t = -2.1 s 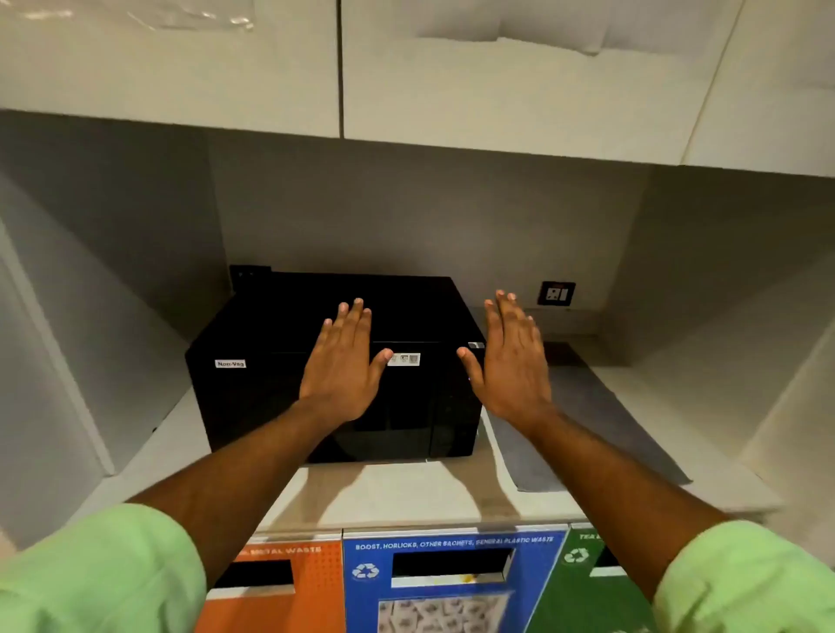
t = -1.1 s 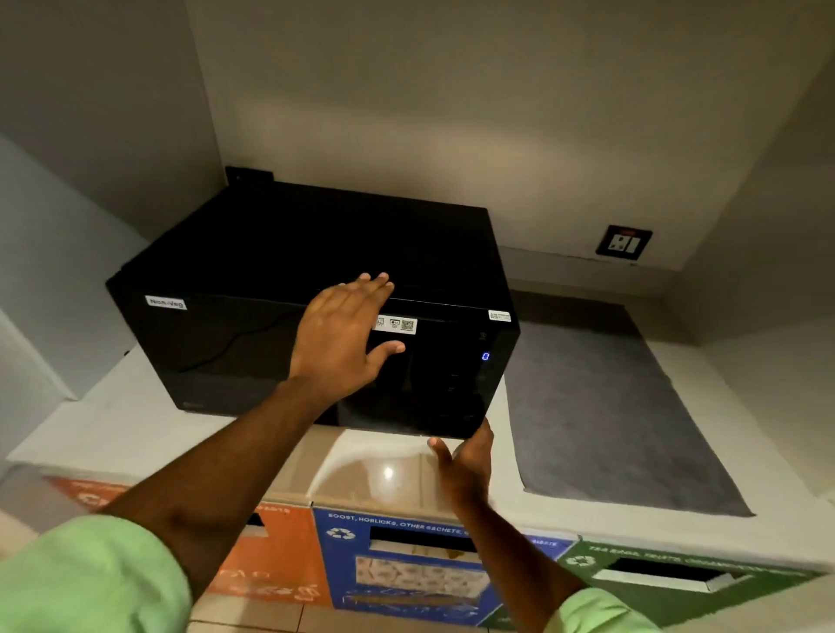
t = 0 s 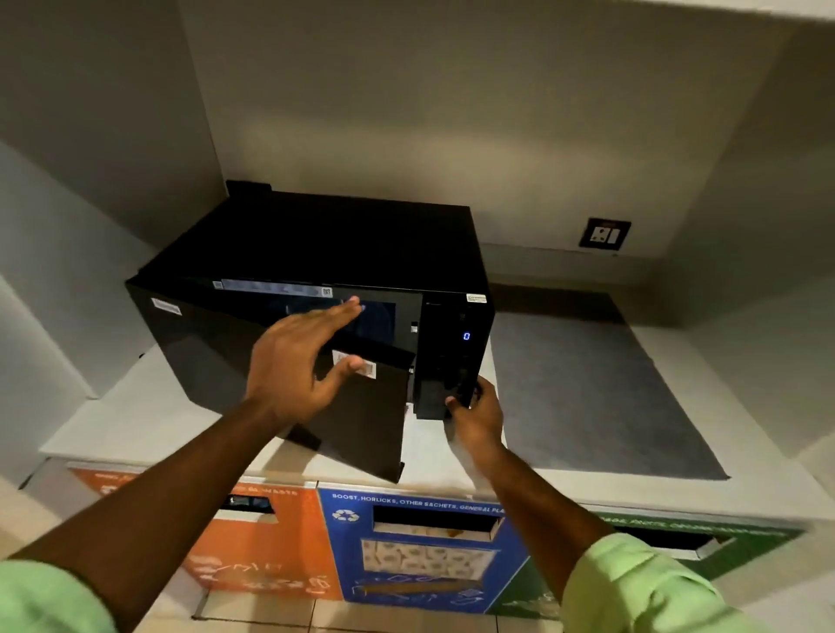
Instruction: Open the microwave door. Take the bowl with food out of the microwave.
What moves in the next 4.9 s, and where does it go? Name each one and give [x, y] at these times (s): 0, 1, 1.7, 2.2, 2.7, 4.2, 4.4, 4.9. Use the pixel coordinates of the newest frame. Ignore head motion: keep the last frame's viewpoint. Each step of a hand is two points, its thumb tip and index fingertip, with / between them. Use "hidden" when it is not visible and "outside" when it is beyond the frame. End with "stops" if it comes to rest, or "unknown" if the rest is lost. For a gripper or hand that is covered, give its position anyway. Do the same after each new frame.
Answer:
black microwave door: [274, 381] [143, 473] [77, 431] stops
small glass bowl of yellow food: hidden [312, 318] [312, 318] [312, 318] [312, 318] [323, 342] [323, 351] [332, 384]
left hand: [355, 348]/[350, 305] [184, 321]/[133, 294] [168, 352]/[118, 293] [211, 361]/[191, 310] [262, 338]/[259, 328] [296, 321]/[313, 313] [293, 328]/[311, 320] [298, 350]/[319, 341]
right hand: [447, 400]/[469, 376] [403, 344]/[445, 294] [398, 358]/[444, 298] [327, 374]/[368, 329] [338, 333]/[347, 329] [345, 316]/[330, 311] [343, 325]/[328, 317] [361, 347]/[344, 339]

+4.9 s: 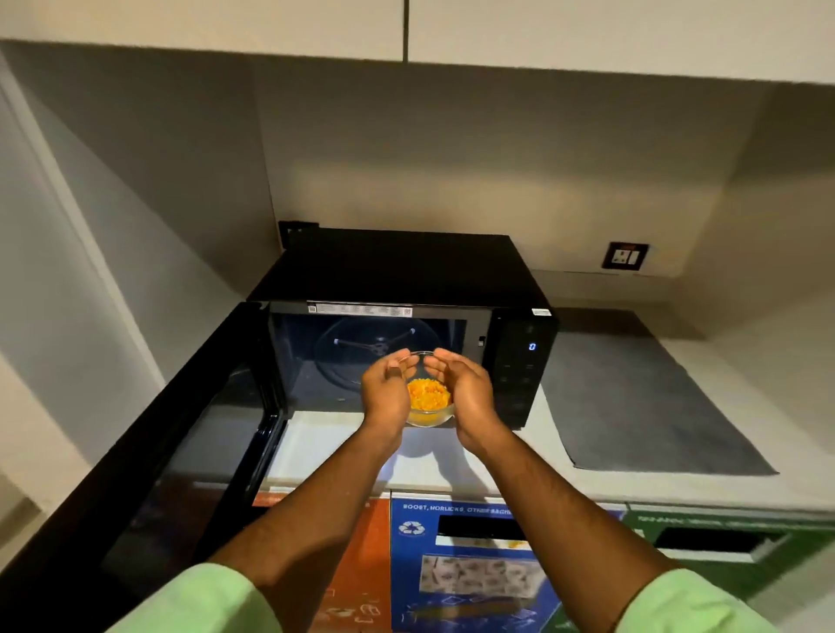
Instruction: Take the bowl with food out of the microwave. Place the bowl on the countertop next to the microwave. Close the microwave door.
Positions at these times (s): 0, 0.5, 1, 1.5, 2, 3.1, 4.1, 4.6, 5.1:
black microwave door: [170, 476] [170, 476] [170, 476] [170, 476] [170, 476] [170, 476] [170, 476] [170, 476] [160, 496]
small glass bowl of yellow food: [427, 393] [528, 409] [660, 422] [673, 403] [643, 385] [636, 392] stops
left hand: [394, 364]/[409, 356] [504, 376]/[517, 369] [645, 387]/[649, 387] [665, 400]/[677, 402] [655, 377]/[641, 376] [615, 388]/[614, 394] [515, 425]/[502, 397] [305, 405]/[282, 343] [182, 435]/[137, 411]
right hand: [450, 360]/[434, 353] [560, 381]/[543, 371] [693, 394]/[672, 386] [702, 389]/[694, 379] [673, 388]/[663, 379] [667, 414]/[655, 417] [559, 403]/[554, 374] [505, 339]/[509, 299] [513, 330]/[517, 295]

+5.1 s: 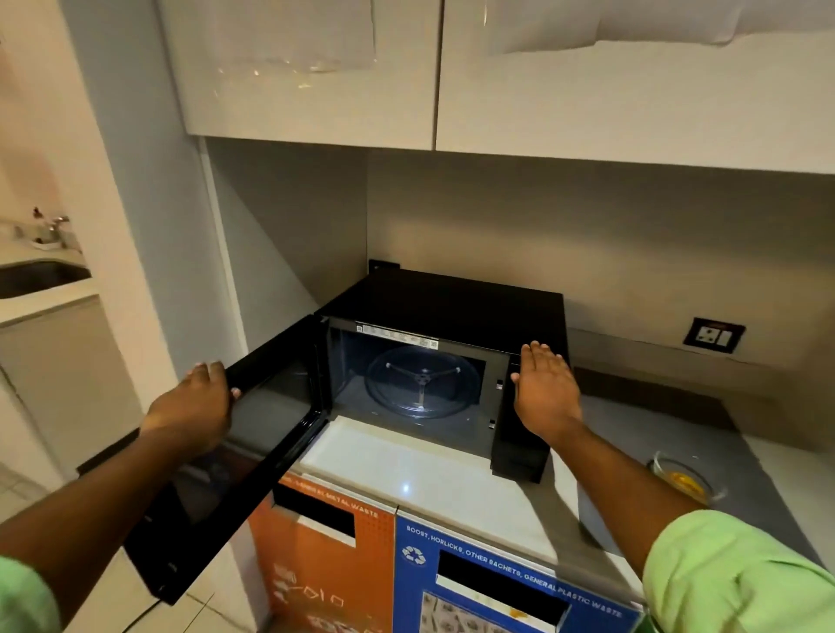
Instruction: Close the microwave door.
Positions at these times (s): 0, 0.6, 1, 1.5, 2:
black microwave door: [222, 450] [319, 457] [380, 418] [395, 387] [401, 383]
left hand: [233, 393]/[214, 371] [372, 398]/[329, 364] [455, 385]/[445, 347] [489, 358]/[486, 329] [493, 354]/[489, 328]
right hand: [519, 375]/[530, 344] [521, 395]/[525, 348] [506, 382]/[525, 346] [502, 375]/[526, 345] [506, 365]/[526, 351]

